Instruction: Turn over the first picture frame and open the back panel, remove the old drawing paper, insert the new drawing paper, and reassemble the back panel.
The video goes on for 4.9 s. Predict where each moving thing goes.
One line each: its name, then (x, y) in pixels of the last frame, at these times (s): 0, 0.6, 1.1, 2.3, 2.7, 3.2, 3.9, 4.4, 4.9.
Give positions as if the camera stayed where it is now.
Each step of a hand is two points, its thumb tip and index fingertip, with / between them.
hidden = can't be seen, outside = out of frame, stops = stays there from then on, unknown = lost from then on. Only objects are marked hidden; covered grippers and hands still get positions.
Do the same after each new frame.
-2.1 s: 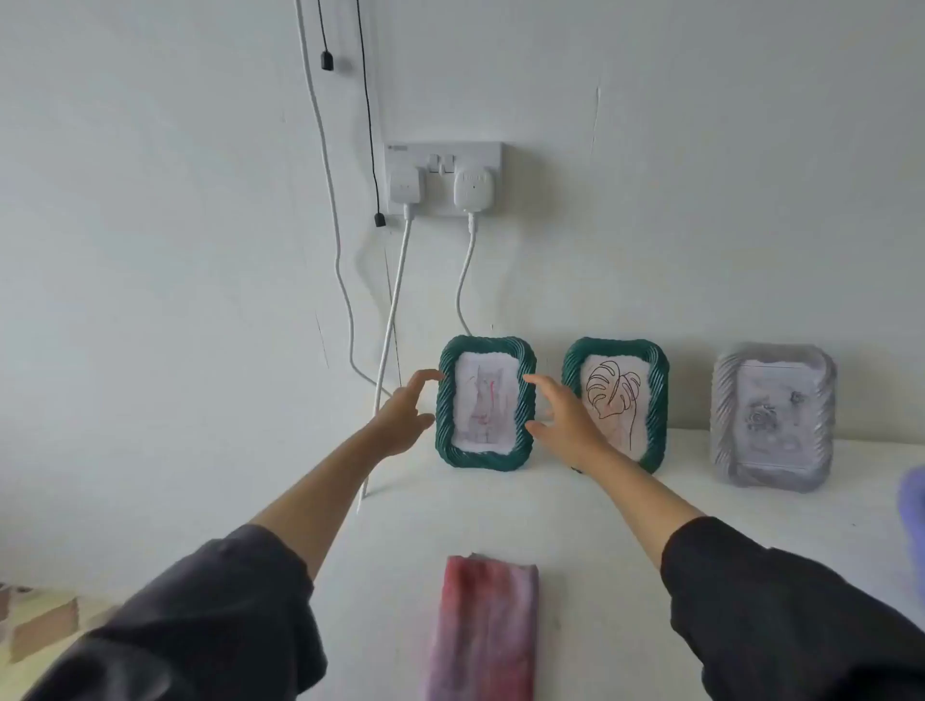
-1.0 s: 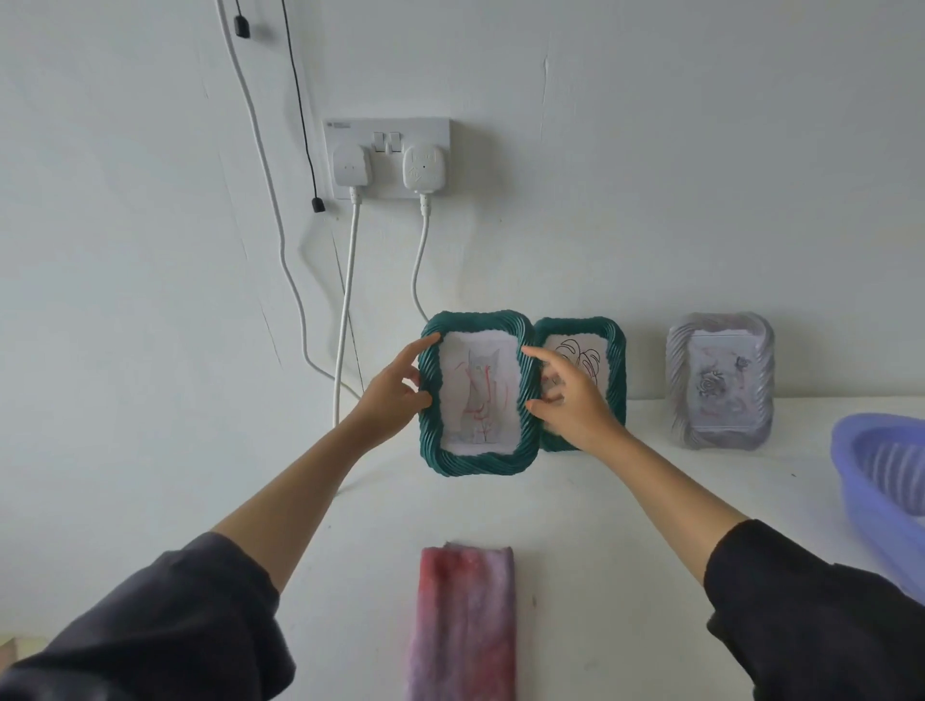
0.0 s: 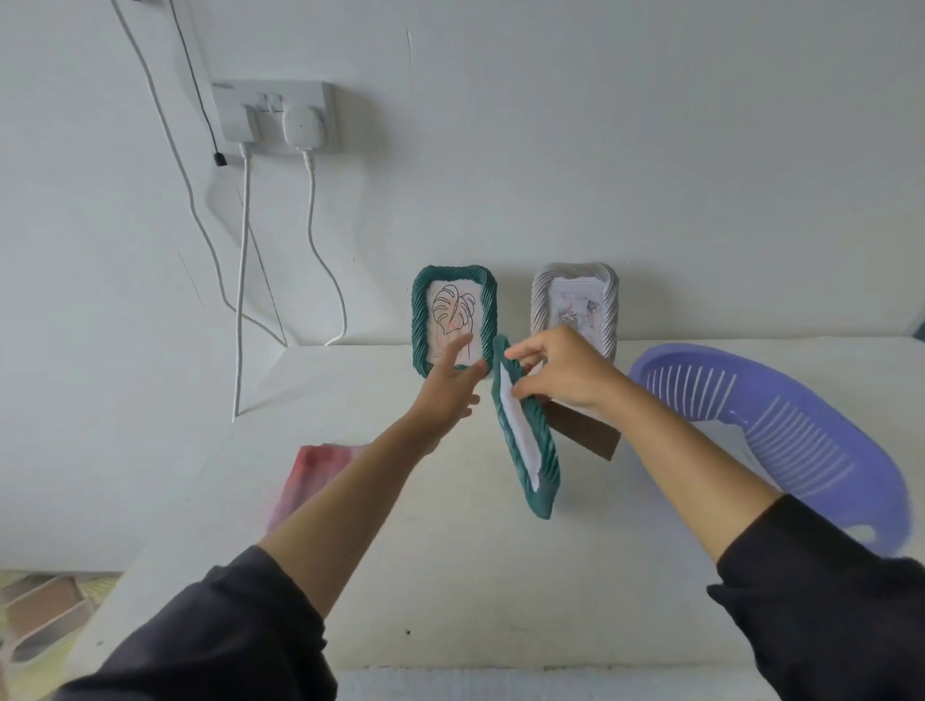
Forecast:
green picture frame: (525, 428) (484, 468) (506, 477) stops
brown cardboard back panel: (567, 428) (484, 467) (504, 477) stops
left hand: (483, 359)/(474, 335) (437, 445)/(463, 422) (443, 456)/(455, 448) (465, 416)/(463, 419) (466, 427)/(464, 419) (464, 480)/(465, 474) (472, 533)/(472, 512) (475, 523)/(475, 509) (464, 467)/(468, 464)
right hand: (509, 395)/(502, 354) (500, 430)/(498, 411) (504, 477)/(505, 447) (527, 420)/(529, 424) (539, 428)/(525, 422) (551, 496)/(543, 494) (540, 542)/(540, 519) (543, 543)/(542, 524) (541, 481)/(540, 461)

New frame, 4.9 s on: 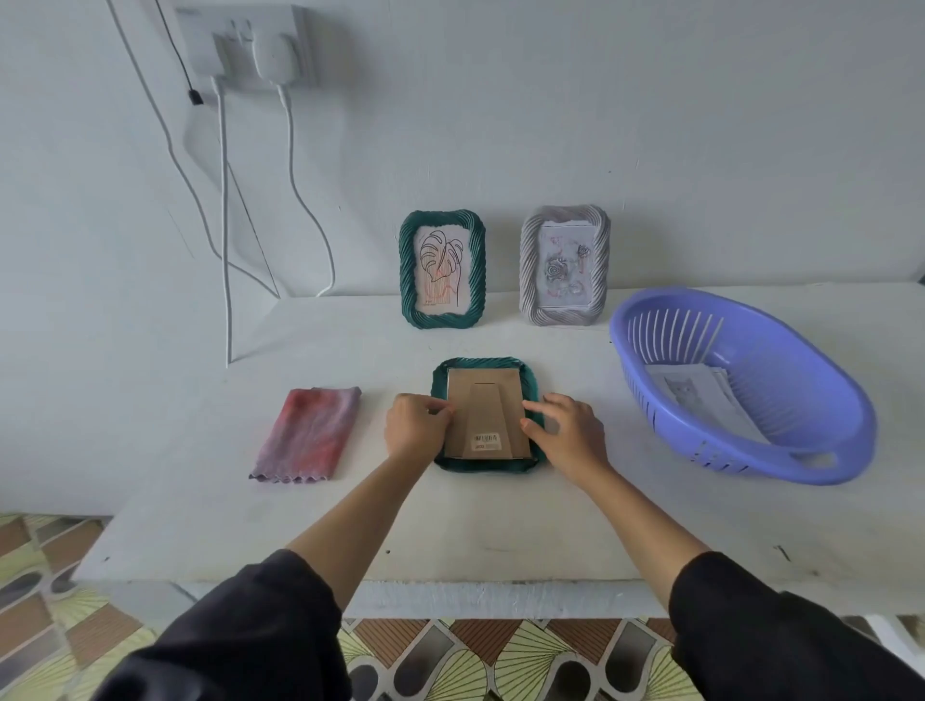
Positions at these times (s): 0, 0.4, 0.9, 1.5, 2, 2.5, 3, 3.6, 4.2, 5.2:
brown cardboard back panel: (486, 413) (487, 415) (486, 407) (482, 409) (415, 395) (388, 405) (402, 412) (391, 412) stops
paper with faint sketch: hidden hidden hidden hidden (486, 413) (486, 413) (486, 413) (486, 413) (486, 408) (612, 413)
left hand: (448, 408)/(452, 405) (444, 411)/(450, 407) (459, 401)/(450, 391) (447, 407)/(442, 391) (379, 389)/(389, 373) (350, 397)/(356, 388) (364, 401)/(375, 399) (455, 410)/(441, 407) (452, 410)/(454, 405) (579, 404)/(570, 388)
right hand: (522, 421)/(523, 403) (524, 424)/(524, 405) (522, 421)/(523, 401) (524, 420)/(520, 400) (524, 420)/(520, 401) (525, 421)/(520, 402) (527, 422)/(524, 403) (526, 420)/(521, 401) (526, 418)/(519, 401) (642, 389)/(647, 338)

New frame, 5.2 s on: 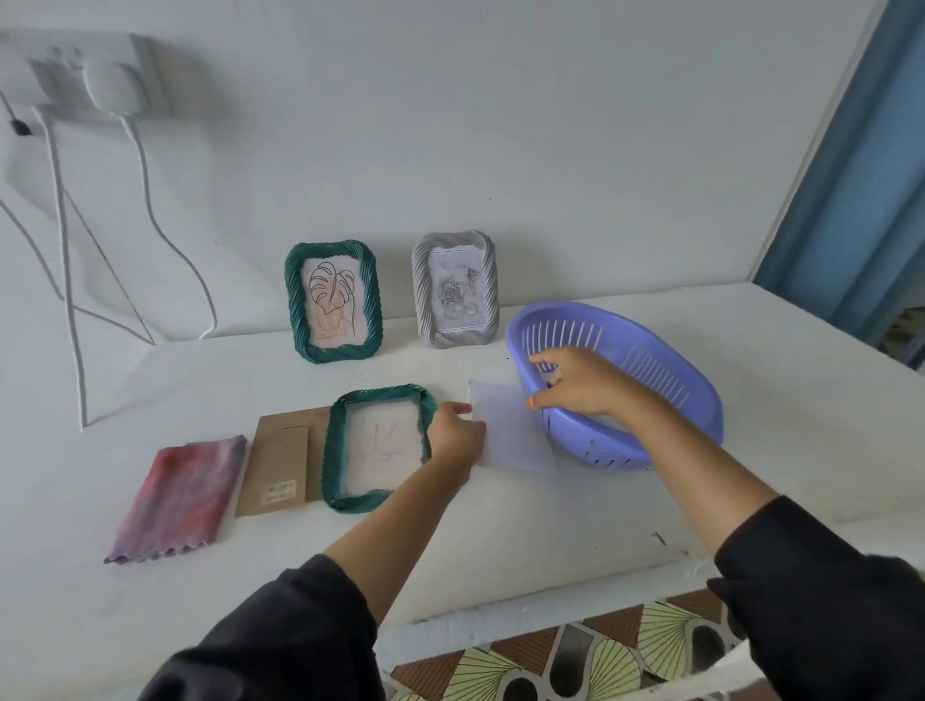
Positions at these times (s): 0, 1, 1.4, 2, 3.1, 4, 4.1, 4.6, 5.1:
paper with grey cat drawing: hidden (586, 404) (597, 405) (500, 329) (338, 446) (327, 455) stops
left hand: (477, 424)/(468, 408) (523, 358)/(506, 342) (525, 370)/(508, 351) (490, 321)/(500, 342) (352, 438)/(345, 433) (289, 431)/(295, 421) (274, 446)/(263, 431) (297, 445)/(268, 432) (285, 426)/(257, 399)
right hand: (527, 403)/(530, 353) (598, 436)/(624, 410) (638, 407)/(631, 395) (517, 332)/(517, 336) (415, 437)/(423, 413) (413, 446)/(416, 422) stops

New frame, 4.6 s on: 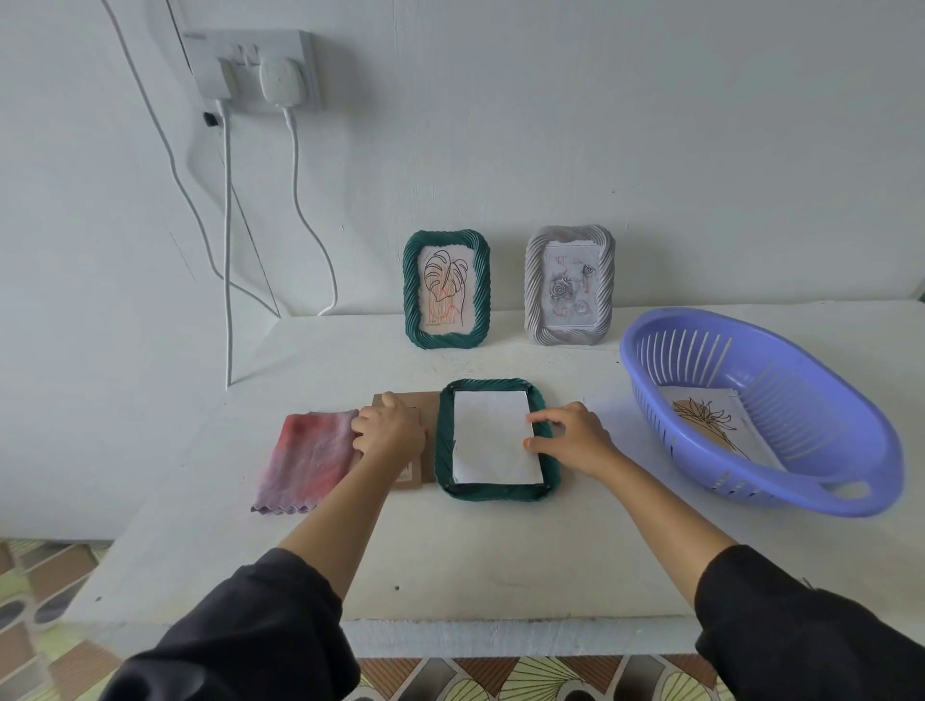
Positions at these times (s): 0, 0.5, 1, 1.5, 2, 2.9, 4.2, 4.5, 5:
brown cardboard back panel: (403, 438) (400, 422) (483, 413) (495, 426) (495, 430) (496, 438) stops
left hand: (409, 425)/(383, 409) (401, 406)/(377, 377) (480, 393)/(454, 373) (489, 411)/(469, 411) (489, 416)/(467, 414) (488, 423)/(461, 425) (454, 460)/(451, 454) (456, 459)/(451, 453) (455, 475)/(453, 466)
right hand: (523, 443)/(524, 419) (521, 437)/(521, 414) (514, 412)/(515, 389) (523, 424)/(520, 408) (526, 430)/(517, 418) (533, 419)/(529, 425) (537, 466)/(543, 460) (533, 467)/(537, 462) (525, 487)/(532, 472)

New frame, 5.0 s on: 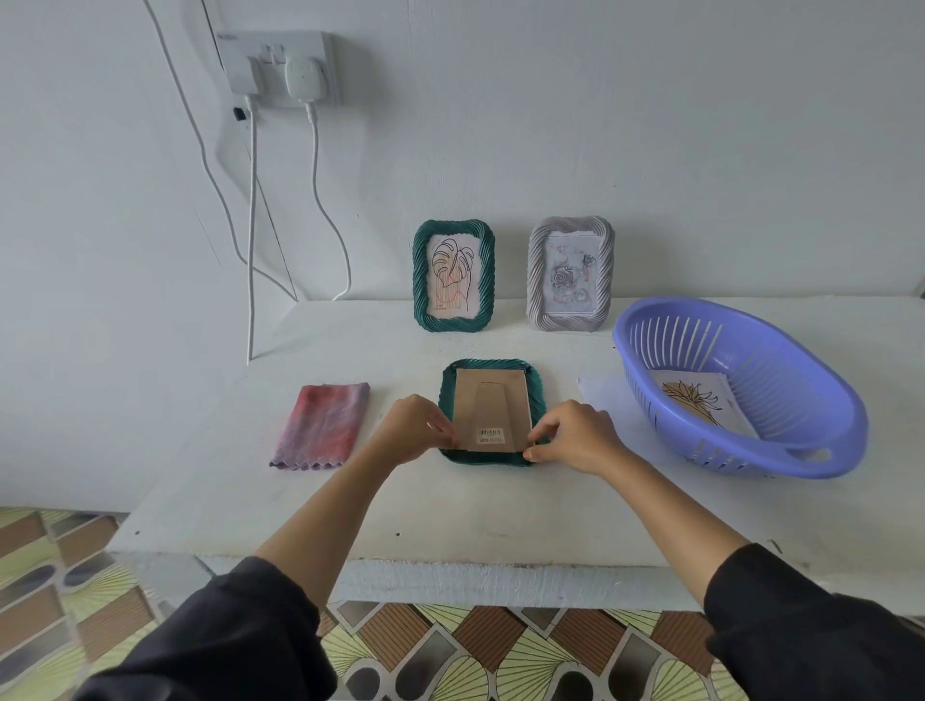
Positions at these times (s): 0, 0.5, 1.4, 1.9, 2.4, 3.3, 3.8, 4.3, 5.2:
left hand: (454, 442)/(453, 435) (459, 452)/(459, 447) (463, 438)/(458, 441) (459, 443)/(452, 443) (465, 434)/(454, 438) (454, 366)/(457, 361) (462, 363)/(464, 357) (463, 367)/(465, 365) (464, 366)/(463, 366)
right hand: (518, 453)/(526, 441) (522, 445)/(538, 453) (524, 434)/(538, 451) (529, 436)/(535, 446) (535, 441)/(539, 449) (525, 371)/(521, 361) (533, 365)/(527, 357) (534, 365)/(520, 355) (522, 369)/(522, 358)

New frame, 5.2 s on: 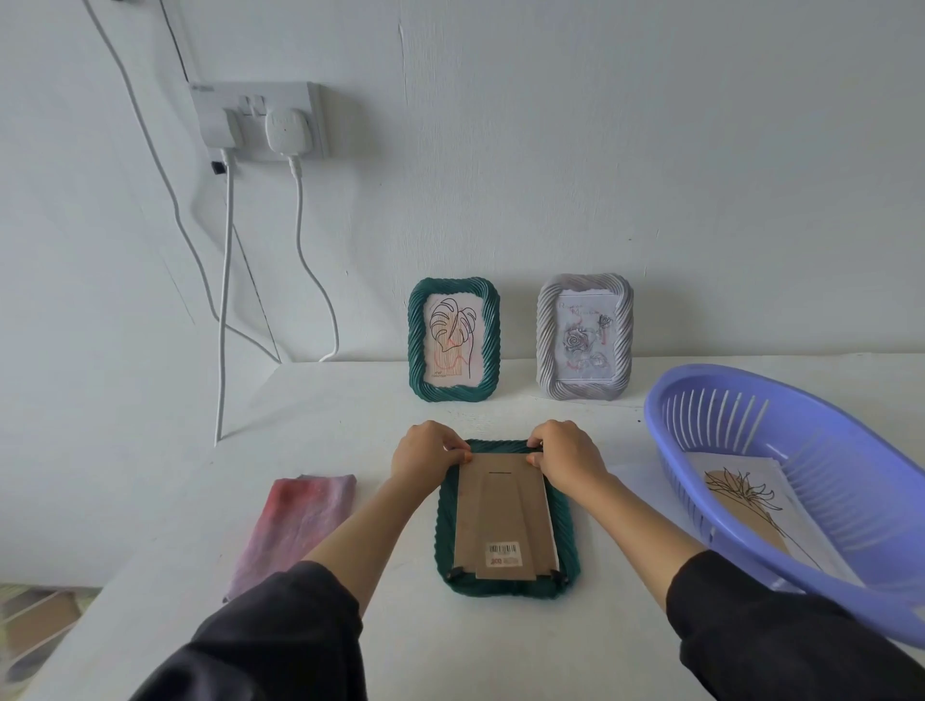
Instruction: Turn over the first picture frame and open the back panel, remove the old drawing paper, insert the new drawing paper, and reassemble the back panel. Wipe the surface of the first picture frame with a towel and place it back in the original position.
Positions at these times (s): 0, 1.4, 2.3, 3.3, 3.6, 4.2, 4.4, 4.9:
green picture frame: (506, 517) (506, 515) (524, 512) (469, 515) (468, 529) stops
brown cardboard back panel: (504, 515) (505, 513) (518, 518) (457, 593) hidden hidden hidden hidden
paper with grey cat drawing: hidden hidden hidden (471, 507) (468, 521) stops
pink and purple towel: (293, 529) (293, 529) (293, 529) (293, 529) (293, 529) (293, 529) (295, 534) (337, 516)
left hand: (468, 449)/(466, 446) (445, 483)/(452, 469) (483, 387)/(498, 396) (425, 471)/(421, 444) (415, 489)/(420, 467) (369, 476)/(316, 446) (351, 489)/(280, 472) (358, 454)/(329, 468)
right hand: (536, 451)/(534, 437) (562, 498)/(550, 479) (502, 418)/(497, 415) (511, 494)/(516, 465) (513, 508)/(515, 471) (516, 512)/(516, 472) (515, 512)/(516, 472) (494, 493)/(514, 449)

